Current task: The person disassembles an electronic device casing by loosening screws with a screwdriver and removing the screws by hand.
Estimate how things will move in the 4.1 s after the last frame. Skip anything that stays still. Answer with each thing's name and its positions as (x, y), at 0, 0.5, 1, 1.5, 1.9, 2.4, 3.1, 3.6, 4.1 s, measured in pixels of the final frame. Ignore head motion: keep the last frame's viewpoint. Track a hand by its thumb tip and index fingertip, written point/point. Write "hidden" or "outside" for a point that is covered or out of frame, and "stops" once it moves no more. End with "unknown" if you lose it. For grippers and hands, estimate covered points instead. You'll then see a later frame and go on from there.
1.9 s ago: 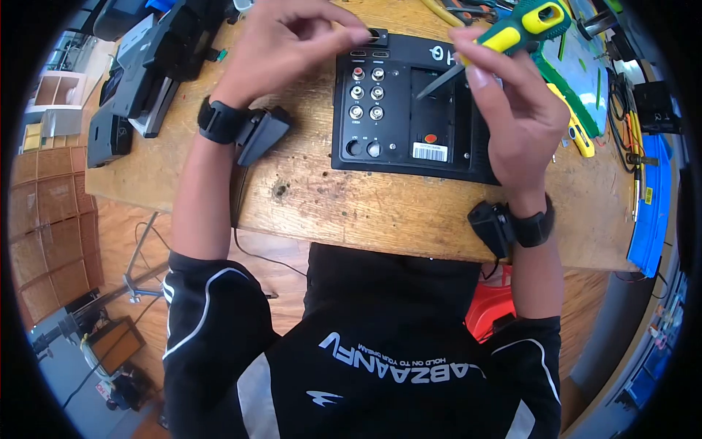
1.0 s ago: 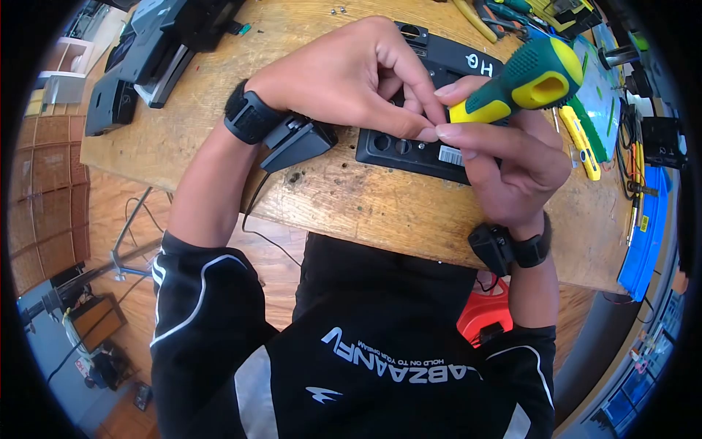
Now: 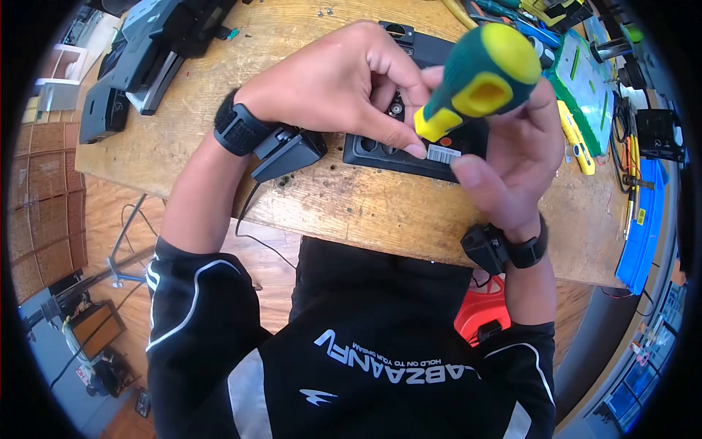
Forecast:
green and yellow screwdriver: (466, 93) (471, 114) (467, 114) (492, 117) (474, 103) (467, 108) (451, 79) (464, 76) (525, 94)
left hand: (413, 146)/(418, 121) (405, 144)/(422, 127) (401, 143)/(410, 124) (416, 149)/(409, 124) (409, 143)/(406, 130) (406, 146)/(404, 125) (416, 144)/(398, 123) (423, 138)/(414, 118) (400, 145)/(411, 129)
right hand: (455, 170)/(476, 86) (414, 169)/(430, 99) (420, 156)/(439, 101) (421, 165)/(448, 104) (416, 163)/(444, 87) (416, 165)/(444, 89) (432, 158)/(458, 73) (432, 162)/(452, 80) (470, 117)/(462, 49)

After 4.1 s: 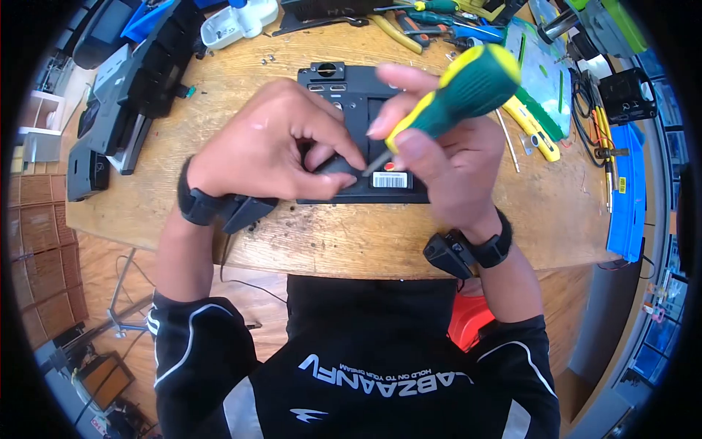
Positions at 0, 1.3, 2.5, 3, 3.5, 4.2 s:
green and yellow screwdriver: (441, 108) (459, 70) (458, 73) (457, 72) (461, 73) (483, 75)
black electronic device with connectors: (378, 134) (378, 134) (378, 134) (378, 134) (378, 134) (374, 113)
left hand: (340, 181)/(347, 164) (355, 180)/(339, 169) (255, 54)/(256, 46) (251, 56)/(258, 46) (324, 98)/(327, 42) (321, 174)/(373, 73)
right hand: (385, 147)/(374, 80) (434, 77)/(424, 42) (427, 84)/(419, 47) (426, 87)/(418, 49) (428, 81)/(422, 44) (446, 87)/(442, 48)

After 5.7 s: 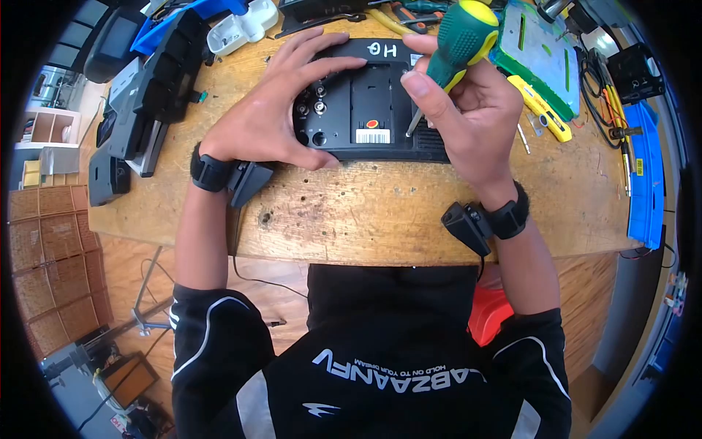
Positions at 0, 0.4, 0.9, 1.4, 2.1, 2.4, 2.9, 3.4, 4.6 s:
green and yellow screwdriver: (451, 59) (440, 68) (438, 64) (429, 67) (439, 66) (430, 65) (444, 65) (442, 65) (447, 77)
black electronic device with connectors: (375, 99) (376, 100) (377, 99) (377, 100) (377, 100) (377, 100) (376, 100) (375, 100) (389, 150)
right hand: (405, 89)/(409, 42) (398, 105)/(405, 49) (413, 100)/(418, 52) (408, 109)/(418, 53) (404, 99)/(416, 46) (416, 95)/(425, 45) (402, 93)/(422, 37) (414, 90)/(429, 32) (406, 127)/(401, 75)

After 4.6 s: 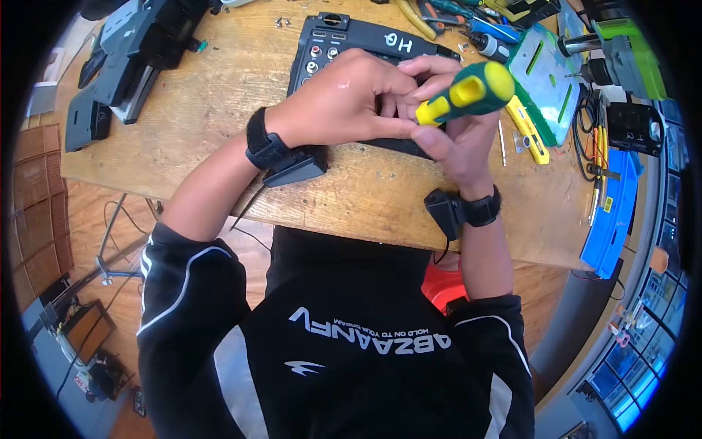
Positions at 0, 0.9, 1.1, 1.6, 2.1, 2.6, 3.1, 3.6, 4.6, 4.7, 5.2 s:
green and yellow screwdriver: (458, 99) (417, 112) (420, 112) (425, 113) (432, 114) (420, 111) (432, 108) (454, 100) (457, 86) (452, 89) (435, 97)
left hand: (416, 133)/(412, 114) (409, 125)/(402, 104) (404, 122)/(402, 104) (405, 126)/(402, 114) (414, 128)/(417, 119) (414, 130)/(413, 114) (416, 125)/(414, 110) (410, 131)/(412, 117) (399, 126)/(410, 119) (407, 129)/(415, 122) (375, 25)/(382, 7)
right hand: (409, 132)/(416, 83) (402, 127)/(423, 77) (407, 131)/(415, 77) (405, 123)/(423, 69) (427, 140)/(414, 81) (437, 137)/(438, 75) (436, 118)/(446, 58) (443, 97)/(440, 57) (502, 61)/(468, 54) (502, 63)/(468, 56) (498, 63)/(463, 57)

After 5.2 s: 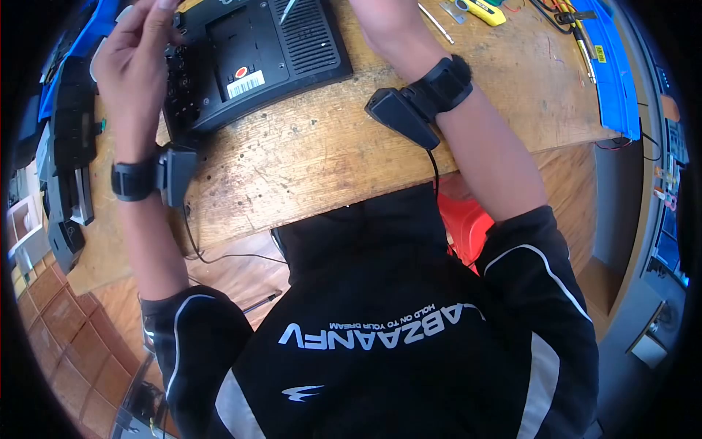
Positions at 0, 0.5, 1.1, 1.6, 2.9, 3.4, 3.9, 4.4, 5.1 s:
green and yellow screwdriver: (288, 11) (285, 11) outside outside outside stops
left hand: (173, 4)/outside (151, 5)/outside outside (183, 3)/outside (203, 26)/(196, 14) (211, 32)/(205, 15) (212, 36)/(211, 13) (206, 37)/(212, 9) (208, 37)/(207, 16)

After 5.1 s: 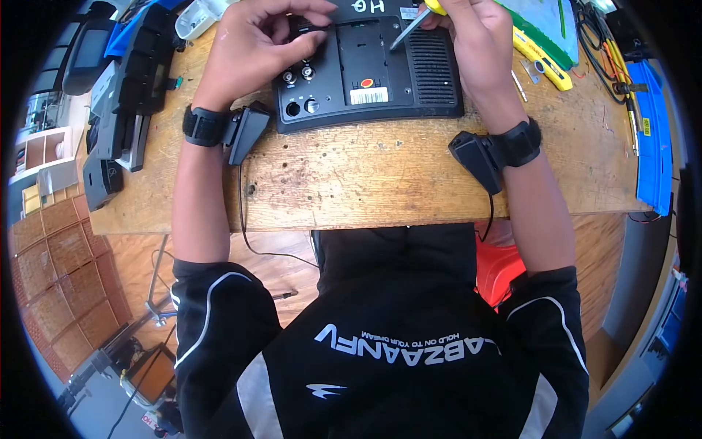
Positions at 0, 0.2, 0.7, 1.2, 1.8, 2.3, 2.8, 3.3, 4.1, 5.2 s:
green and yellow screwdriver: (434, 7) (434, 7) (434, 5) (435, 4) (436, 9) (427, 7) (340, 12) hidden hidden (327, 17)
left hand: (324, 34)/(324, 14) (316, 34)/(322, 14) (318, 31)/(322, 11) outside (319, 36)/(317, 27) (353, 62)/(359, 36) (334, 24)/(328, 19) (318, 10)/(312, 5) (330, 16)/(320, 11) (329, 24)/(330, 14)
right hand: outside outside outside outside outside/(409, 3) (368, 17)/(363, 2) (372, 27)/outside (386, 38)/outside (394, 41)/outside (388, 37)/outside

